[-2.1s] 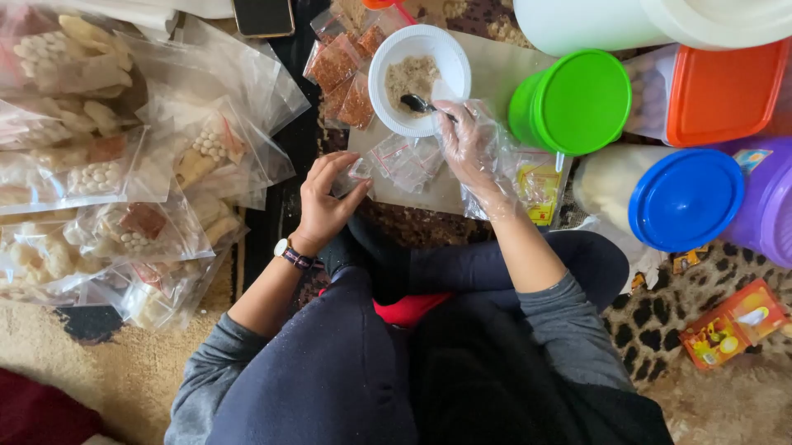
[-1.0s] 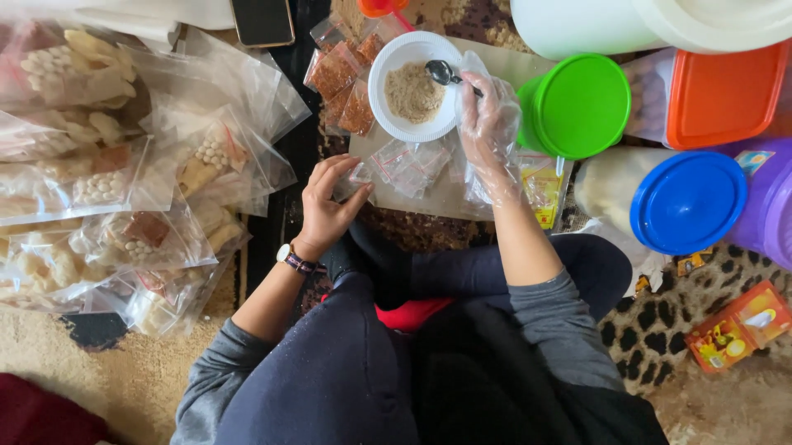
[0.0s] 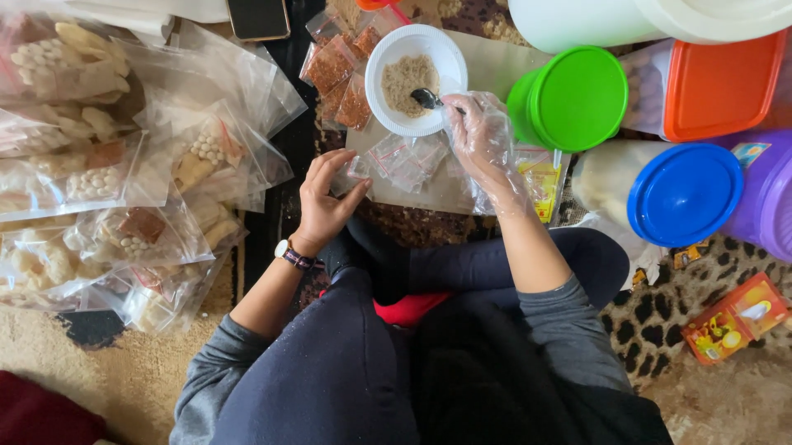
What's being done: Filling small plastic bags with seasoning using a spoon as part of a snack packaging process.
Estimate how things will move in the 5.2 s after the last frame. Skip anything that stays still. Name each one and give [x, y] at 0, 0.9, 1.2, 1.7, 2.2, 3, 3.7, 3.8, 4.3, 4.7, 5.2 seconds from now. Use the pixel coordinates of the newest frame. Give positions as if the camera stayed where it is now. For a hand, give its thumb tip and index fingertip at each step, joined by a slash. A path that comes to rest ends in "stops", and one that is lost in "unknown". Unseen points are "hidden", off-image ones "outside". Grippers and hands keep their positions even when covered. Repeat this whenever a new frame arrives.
small metal spoon: [437, 103] [437, 103] [434, 108] [440, 106] [447, 108] [453, 110] [462, 89] [462, 88] [460, 81] [456, 71] [449, 66]
small clear zip bag with red seal line: [354, 172] [355, 170] [354, 168] [351, 153] [355, 147] [377, 109] [393, 85] [393, 84] [407, 85] stops
left hand: [370, 179]/[353, 153] [370, 178]/[353, 151] [372, 178]/[353, 150] [369, 164]/[346, 132] [373, 157]/[355, 126] [393, 125]/[376, 89] [404, 96]/[398, 58] [404, 95]/[400, 58] [414, 96]/[412, 61] [420, 98]/[416, 61] [424, 95]/[417, 59]
right hand: [449, 108]/[445, 103] [447, 101]/[447, 100] [443, 100]/[441, 98] [463, 103]/[457, 103] [466, 106]/[462, 104] [477, 111]/[470, 107] [493, 86]/[480, 84] [491, 84]/[480, 82] [487, 73]/[475, 73] [481, 59]/[471, 62] [467, 53]/[454, 57]

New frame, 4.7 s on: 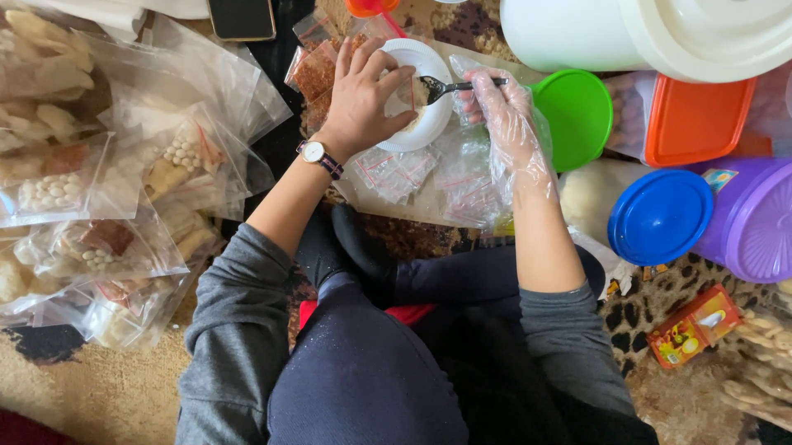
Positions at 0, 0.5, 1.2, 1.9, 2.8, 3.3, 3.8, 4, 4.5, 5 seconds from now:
small metal spoon: [453, 87] [448, 83] [433, 96] [438, 95] [440, 103] [426, 114] [464, 106] [475, 100] [466, 96] [477, 100]
small clear zip bag with red seal line: [401, 95] [405, 93] [407, 99] [407, 96] [357, 82] [346, 88] [383, 88] [394, 88] [399, 92] [377, 79]
left hand: [413, 109]/[412, 72] [418, 106]/[413, 70] [429, 107]/[415, 71] [431, 99]/[411, 63] [358, 77]/[360, 67] [363, 104]/[342, 72] [395, 99]/[378, 63] [404, 97]/[390, 63] [414, 98]/[402, 69] [390, 91]/[371, 62]
right hand: [479, 77]/[468, 78] [467, 72]/[453, 73] [443, 99]/[439, 88] [451, 104]/[445, 94] [456, 116]/[449, 99] [440, 116]/[434, 111] [495, 110]/[482, 104] [514, 108]/[500, 100] [500, 100]/[485, 94] [511, 102]/[498, 97]

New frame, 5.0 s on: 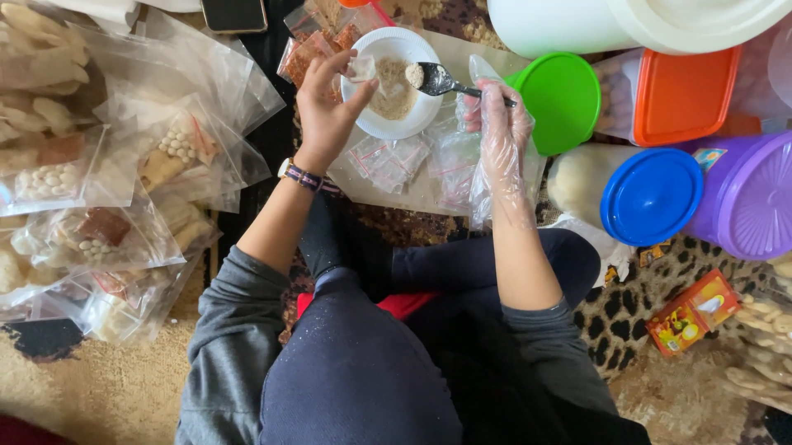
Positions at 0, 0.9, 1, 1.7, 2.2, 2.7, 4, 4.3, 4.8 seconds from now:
small metal spoon: [459, 88] [429, 79] [424, 78] [401, 71] [446, 79] [405, 108] stops
small clear zip bag with red seal line: [361, 70] [380, 86] [382, 86] [387, 85] [374, 77] [342, 75] [437, 96] [409, 91] [406, 99]
left hand: [373, 81]/[355, 54] [388, 91]/[380, 64] [390, 92]/[382, 64] [402, 85]/[388, 62] [381, 84]/[369, 62] [338, 86]/[328, 50] [418, 131]/[413, 107] [406, 123]/[397, 111] [399, 125]/[391, 117]
right hand: [492, 88]/[480, 84] [459, 80]/[446, 76] [451, 76]/[440, 72] [417, 82]/[409, 81] [474, 87]/[466, 78] [430, 133]/[461, 92] [453, 112]/[460, 106] [418, 125]/[433, 93] [410, 131]/[415, 119]

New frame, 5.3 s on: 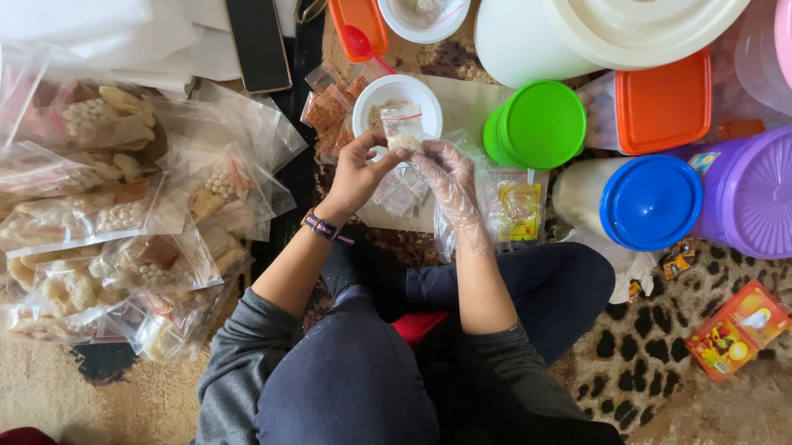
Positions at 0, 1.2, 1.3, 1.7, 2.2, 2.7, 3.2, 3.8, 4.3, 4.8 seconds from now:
left hand: [406, 153]/[398, 144] [403, 163]/[391, 151] [403, 165]/[391, 151] [407, 163]/[396, 157] [406, 161]/[400, 159] [392, 140]/[394, 143] [382, 116]/[380, 117] [378, 127]/[381, 127] [382, 129]/[386, 129] [402, 146]/[396, 141]
right hand: [408, 155]/[413, 150] [412, 157]/[415, 146] [415, 156]/[418, 149] [417, 160]/[423, 153] [418, 160]/[419, 154] [421, 124]/[426, 114] [405, 115]/[412, 113] [408, 113]/[410, 116] [415, 116]/[417, 117] [419, 130]/[428, 113]

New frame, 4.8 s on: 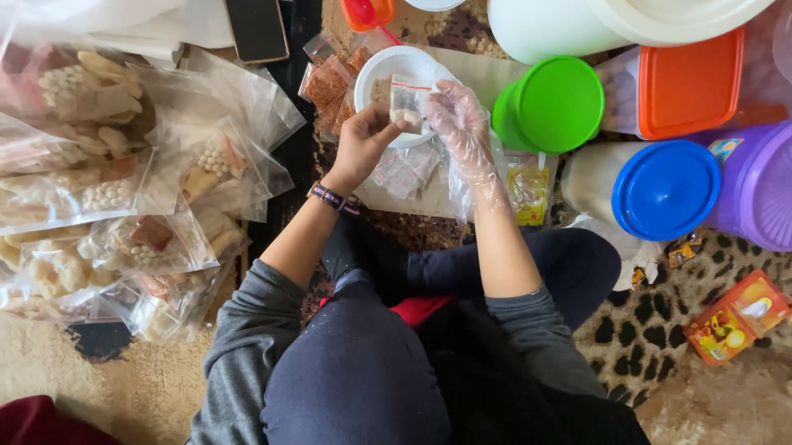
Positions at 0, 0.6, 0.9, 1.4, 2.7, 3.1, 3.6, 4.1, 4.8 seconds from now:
small metal spoon: [417, 116] [417, 116] [417, 116] hidden [428, 117] [423, 105] [422, 104] [426, 112] [450, 94]
small clear zip bag with red seal line: [410, 105] [376, 125] [370, 127] [386, 139] [363, 137] [360, 137] [357, 130] [354, 124] [391, 101]
left hand: [408, 123]/[401, 117] [395, 136]/[363, 103] [387, 140]/[362, 109] [398, 158]/[378, 118] [377, 150]/[358, 120] [376, 150]/[360, 121] [374, 140]/[353, 104] [371, 129]/[355, 99] [404, 108]/[391, 75]
right hand: [427, 106]/[437, 87] [386, 146]/[395, 139] [366, 159]/[383, 141] [400, 148]/[406, 121] [443, 129]/[457, 120] [435, 111]/[436, 101] [437, 105]/[437, 99] [456, 105]/[447, 114] [485, 88]/[476, 87]

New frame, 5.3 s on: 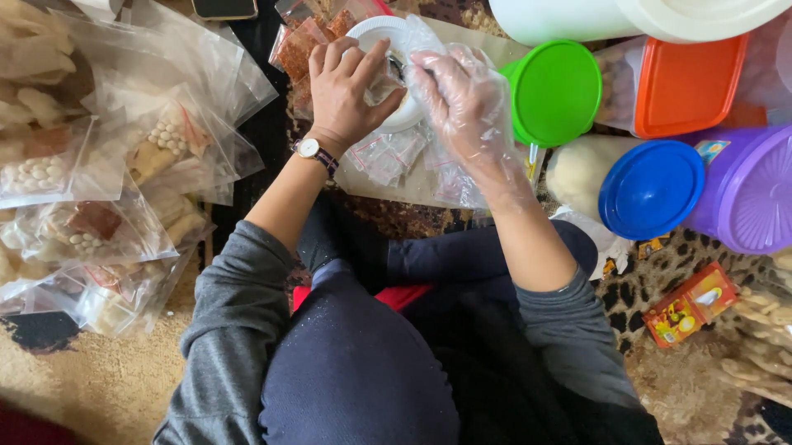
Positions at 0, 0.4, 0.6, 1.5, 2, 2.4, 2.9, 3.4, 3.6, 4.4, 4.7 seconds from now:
small metal spoon: [401, 68] [414, 64] [447, 67] hidden hidden hidden hidden hidden hidden [424, 85] [424, 85]
small clear zip bag with red seal line: [386, 78] [386, 75] [372, 75] [377, 87] [380, 96] [390, 95] [380, 94] [380, 93] [382, 91] stops
left hand: [403, 84]/[386, 44] [400, 85]/[380, 40] [383, 90]/[361, 48] [373, 97]/[362, 57] [369, 100]/[367, 105] [376, 89]/[380, 87] [371, 88]/[371, 89] [362, 79]/[365, 80] [364, 83]/[370, 82] [378, 108]/[366, 86] [386, 114]/[369, 83]
right hand: [418, 69]/[415, 58] [436, 65]/[438, 55] [484, 78]/[483, 63] [400, 76]/[404, 82] [383, 105]/[388, 77] [396, 102]/[401, 93] [390, 87]/[392, 87] [409, 80]/[407, 83] [407, 83]/[405, 87] [386, 114]/[399, 96] [378, 124]/[390, 106]

